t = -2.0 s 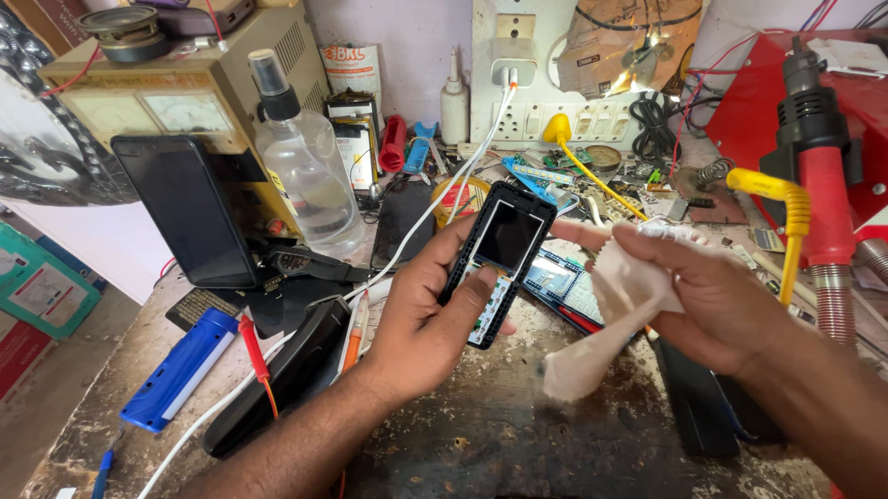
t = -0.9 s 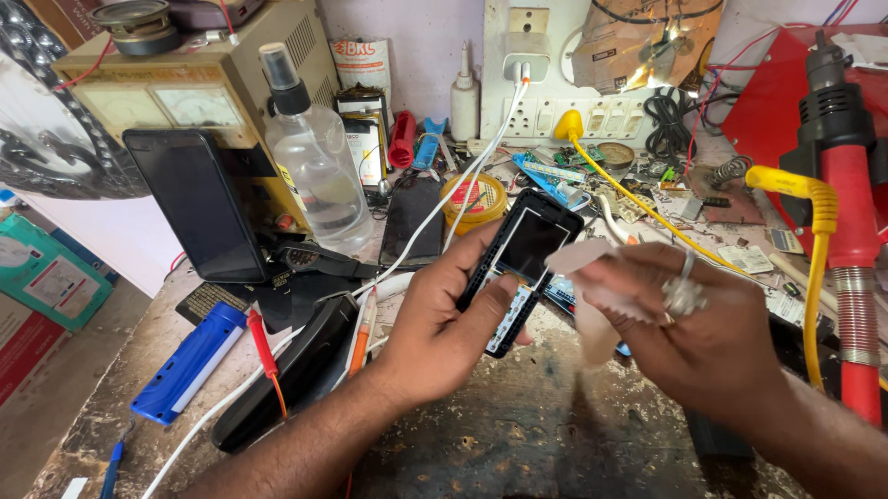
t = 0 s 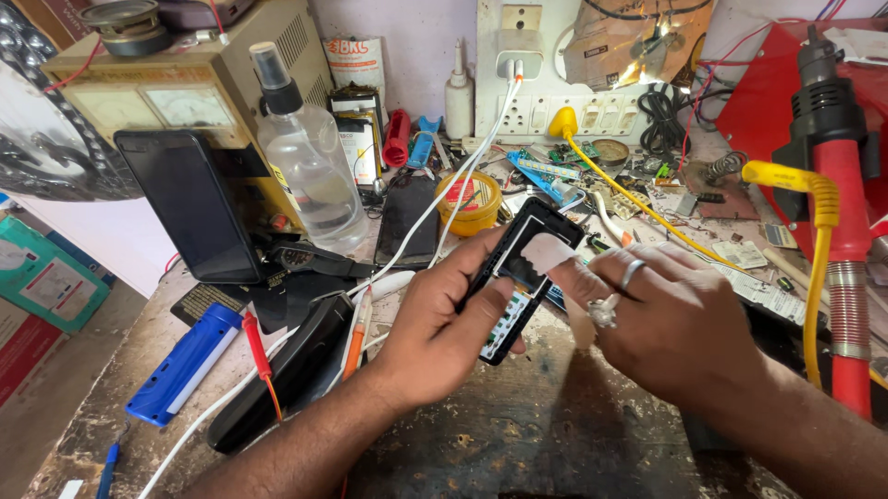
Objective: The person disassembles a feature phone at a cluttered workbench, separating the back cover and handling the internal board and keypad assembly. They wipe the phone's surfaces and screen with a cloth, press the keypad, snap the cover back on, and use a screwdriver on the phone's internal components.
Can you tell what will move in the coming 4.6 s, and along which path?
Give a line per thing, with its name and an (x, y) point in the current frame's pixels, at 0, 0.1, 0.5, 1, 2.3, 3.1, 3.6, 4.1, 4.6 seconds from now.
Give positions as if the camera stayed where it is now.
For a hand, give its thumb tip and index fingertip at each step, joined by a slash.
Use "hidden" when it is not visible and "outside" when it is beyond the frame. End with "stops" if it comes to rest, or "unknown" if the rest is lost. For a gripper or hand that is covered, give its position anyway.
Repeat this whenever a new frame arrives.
pale pink cleaning cloth: (558, 268) (539, 286) (553, 274) (533, 278) (539, 276) (546, 249) (553, 255) (559, 253) (551, 260)
left hand: (506, 288)/(526, 239) (495, 281)/(524, 237) (492, 283)/(524, 236) (492, 285)/(526, 234) (485, 271)/(520, 229) (489, 282)/(525, 241) (481, 275)/(520, 237) stops
right hand: (585, 314)/(557, 266) (578, 321)/(544, 284) (590, 309)/(559, 273) (578, 311)/(533, 275) (582, 311)/(541, 276) (591, 308)/(547, 254) (595, 308)/(560, 254) (576, 307)/(560, 247) (596, 302)/(552, 263)

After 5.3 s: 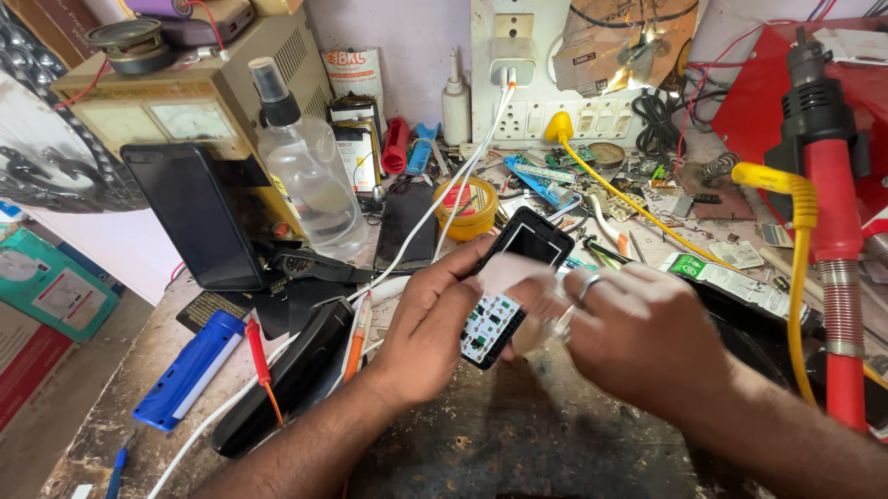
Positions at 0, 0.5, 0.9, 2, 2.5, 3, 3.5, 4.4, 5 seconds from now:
black feature phone body: (508, 288) (497, 279) (507, 289) (505, 293) (502, 287) (508, 278) (508, 270) (509, 277) (503, 272)
pale pink cleaning cloth: (519, 281) (519, 283) (537, 261) (527, 276) (536, 266) (632, 219) (644, 201) (555, 256) (572, 247)
left hand: (471, 282)/(512, 245) (464, 275)/(505, 243) (476, 286)/(516, 250) (474, 285)/(513, 249) (472, 280)/(513, 246) (522, 312)/(517, 237) (520, 303)/(514, 230) (520, 309)/(518, 235) (516, 303)/(512, 237)
right hand: (575, 325)/(548, 299) (573, 318)/(534, 282) (578, 310)/(537, 266) (582, 316)/(546, 282) (570, 302)/(543, 266) (659, 249)/(657, 164) (680, 225)/(662, 187) (589, 308)/(573, 259) (608, 289)/(578, 251)

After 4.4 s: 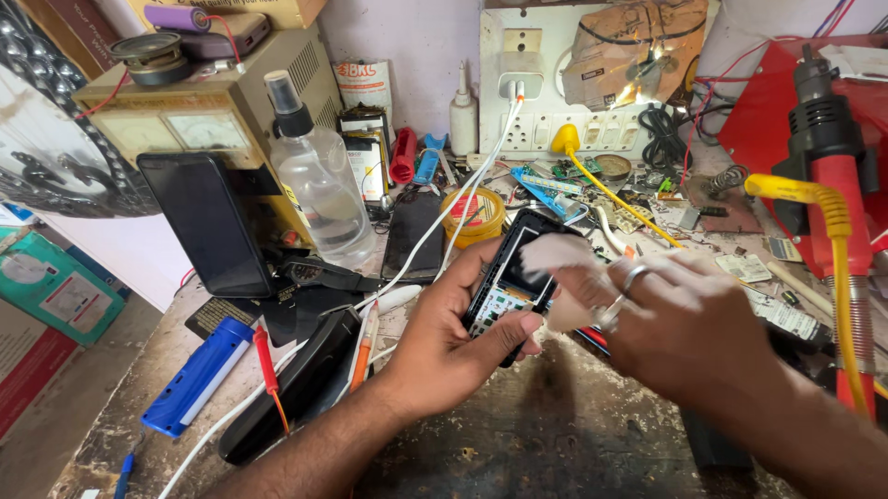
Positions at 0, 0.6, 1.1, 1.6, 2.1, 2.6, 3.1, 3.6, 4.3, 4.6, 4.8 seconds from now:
black feature phone body: (518, 288) (511, 284) (511, 285) (523, 292) (524, 296) (523, 294) (522, 293) (516, 293) (494, 273) (507, 286) (502, 287)
pale pink cleaning cloth: (563, 268) (586, 259) (542, 289) (536, 294) (540, 283) (550, 271) (540, 298) (566, 258) (609, 254) (626, 267) (626, 267)
left hand: (529, 321)/(526, 247) (525, 315)/(521, 249) (523, 315)/(518, 244) (531, 325)/(528, 251) (532, 330)/(529, 259) (532, 327)/(528, 251) (530, 326)/(525, 253) (529, 330)/(527, 259) (512, 299)/(502, 226) (526, 313)/(517, 255) (503, 293)/(505, 259)
right hand: (598, 321)/(582, 272) (617, 302)/(588, 264) (601, 338)/(580, 312) (598, 345)/(575, 324) (595, 335)/(585, 321) (595, 331)/(554, 289) (597, 343)/(580, 330) (609, 318)/(574, 272) (649, 251)/(608, 205) (629, 263)/(675, 241) (631, 260)/(640, 252)

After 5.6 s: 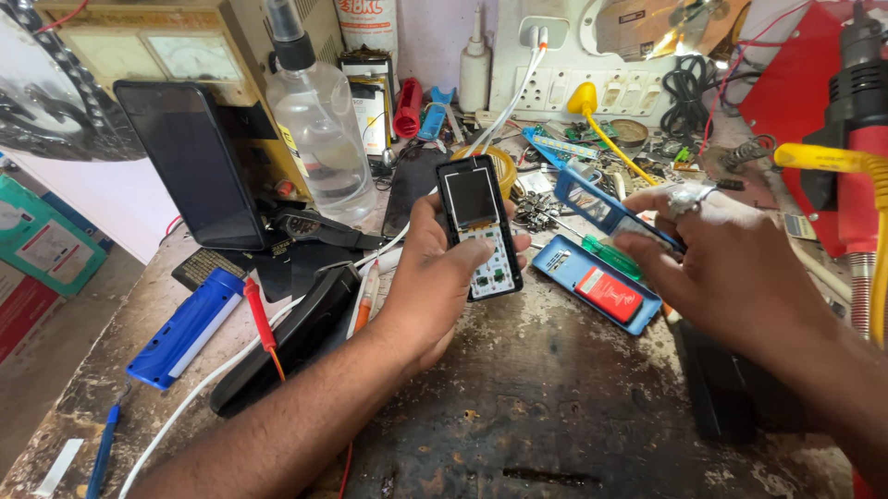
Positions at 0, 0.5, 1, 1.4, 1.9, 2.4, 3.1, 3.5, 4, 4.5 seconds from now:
black feature phone body: (479, 229) (442, 191) (505, 220) (529, 235) (542, 239) (555, 255) (561, 271) (571, 282) (576, 256) (581, 276)
blue phone front cover with keypad: (615, 215) (539, 266) (610, 196) (562, 209) (548, 228) (583, 241) (572, 259) (584, 270) (578, 245) (583, 264)
left hand: (485, 248)/(472, 196) (394, 174)/(446, 160) (471, 201)/(493, 154) (517, 237)/(521, 188) (539, 262)/(528, 183) (563, 298)/(545, 198) (558, 295)/(564, 254) (567, 305)/(577, 261) (555, 284)/(556, 240) (563, 300)/(561, 264)
right hand: (624, 247)/(643, 208) (573, 297)/(560, 255) (644, 216)/(610, 189) (598, 267)/(579, 227) (561, 316)/(553, 236) (565, 298)/(583, 256) (590, 295)/(585, 244) (590, 302)/(580, 265) (607, 286)/(602, 225) (600, 289)/(594, 254)

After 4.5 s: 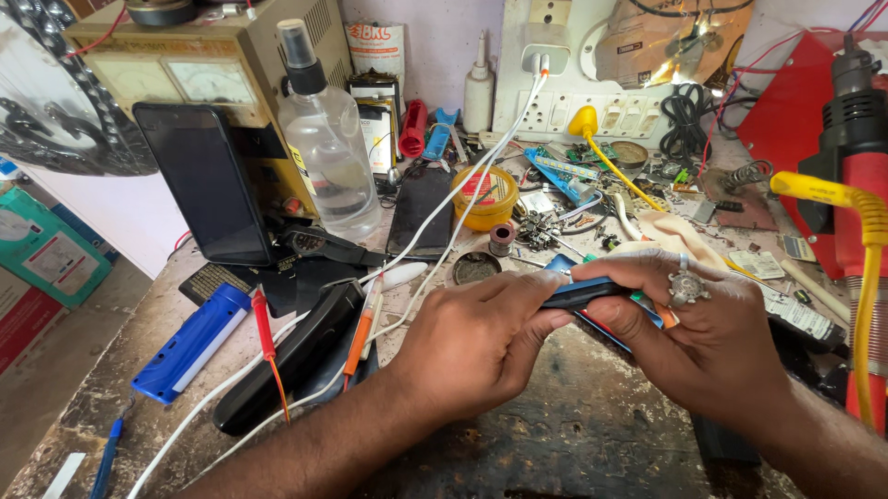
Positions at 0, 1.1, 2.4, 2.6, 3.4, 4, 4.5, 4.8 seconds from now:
black feature phone body: (579, 297) (561, 302) (577, 294) (564, 289) (572, 306) (581, 291) (581, 278) (569, 286)
left hand: (560, 321)/(558, 285) (560, 316)/(563, 281) (562, 315)/(563, 273) (560, 311)/(563, 260) (559, 320)/(567, 284) (563, 312)/(569, 266) (547, 297)/(552, 259) (554, 309)/(560, 261)
right hand: (598, 310)/(591, 275) (598, 306)/(586, 290) (592, 324)/(600, 267) (600, 315)/(604, 265) (596, 329)/(604, 290) (599, 316)/(598, 265) (624, 311)/(631, 238) (625, 298)/(629, 257)

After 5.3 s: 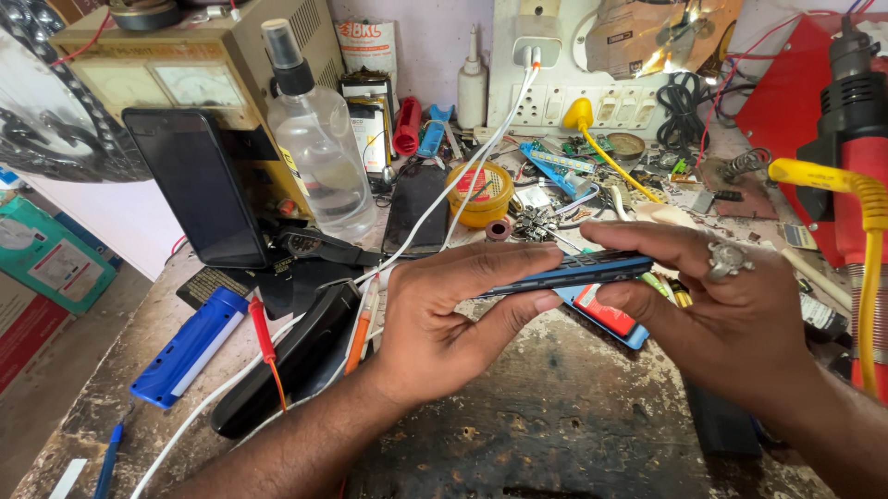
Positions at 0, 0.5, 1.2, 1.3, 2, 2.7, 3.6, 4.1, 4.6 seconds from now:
black feature phone body: (569, 280) (564, 284) (581, 283) (578, 283) (577, 309) (566, 289) (569, 292) (577, 284) (573, 279)
blue phone front cover with keypad: (572, 269) (564, 276) (581, 274) (581, 272) (577, 300) (568, 281) (569, 284) (577, 272) (573, 260)
left hand: (544, 303)/(549, 258) (545, 302)/(545, 265) (552, 304)/(567, 258) (551, 304)/(565, 252) (566, 326)/(573, 294) (554, 303)/(555, 264) (538, 312)/(553, 269) (537, 300)/(540, 254) (542, 304)/(546, 251)
right hand: (609, 299)/(607, 239) (621, 294)/(624, 256) (607, 316)/(616, 252) (607, 300)/(613, 260) (602, 327)/(612, 286) (592, 308)/(600, 260) (600, 312)/(602, 269) (590, 317)/(608, 251) (593, 293)/(609, 255)

